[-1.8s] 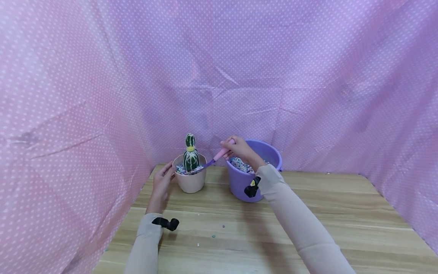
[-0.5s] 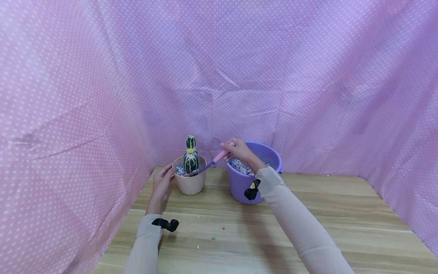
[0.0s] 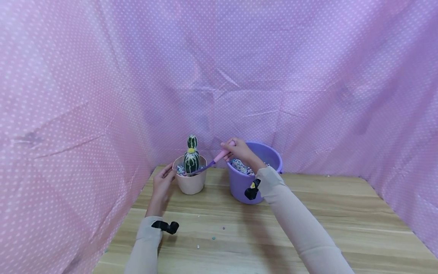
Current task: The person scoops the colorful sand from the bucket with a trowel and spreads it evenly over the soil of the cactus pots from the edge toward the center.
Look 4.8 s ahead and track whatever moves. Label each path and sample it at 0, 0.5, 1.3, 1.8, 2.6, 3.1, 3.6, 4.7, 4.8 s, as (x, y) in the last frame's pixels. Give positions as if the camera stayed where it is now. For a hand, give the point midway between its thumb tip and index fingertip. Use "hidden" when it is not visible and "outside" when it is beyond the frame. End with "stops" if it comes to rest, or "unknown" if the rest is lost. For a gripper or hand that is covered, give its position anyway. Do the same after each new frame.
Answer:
purple trowel with pink handle: (214, 161) (214, 161) (217, 162) (238, 150) (276, 153) (265, 159) (259, 160) stops
left hand: (171, 167) (170, 166) (169, 166) (163, 157) (230, 158) stops
right hand: (221, 147) (221, 147) (224, 147) (249, 138) (281, 142) (271, 147) (263, 149) stops

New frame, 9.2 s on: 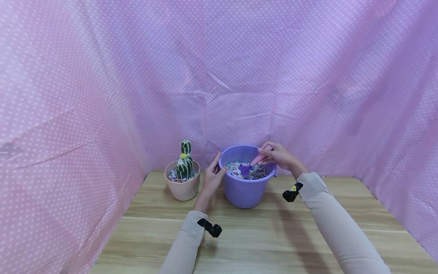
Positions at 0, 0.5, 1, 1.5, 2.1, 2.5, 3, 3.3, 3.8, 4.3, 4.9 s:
purple trowel with pink handle: (253, 163) (254, 163) (253, 164) (254, 162) (257, 160) (260, 158) (261, 160) (262, 158) (262, 158) (261, 157) (238, 150)
left hand: (222, 161) (222, 161) (222, 161) (222, 161) (221, 161) (222, 161) (221, 161) (222, 161) (222, 161) (206, 155) (158, 165)
right hand: (259, 153) (259, 154) (261, 154) (263, 153) (266, 152) (270, 152) (271, 153) (272, 151) (272, 151) (270, 150) (248, 144)

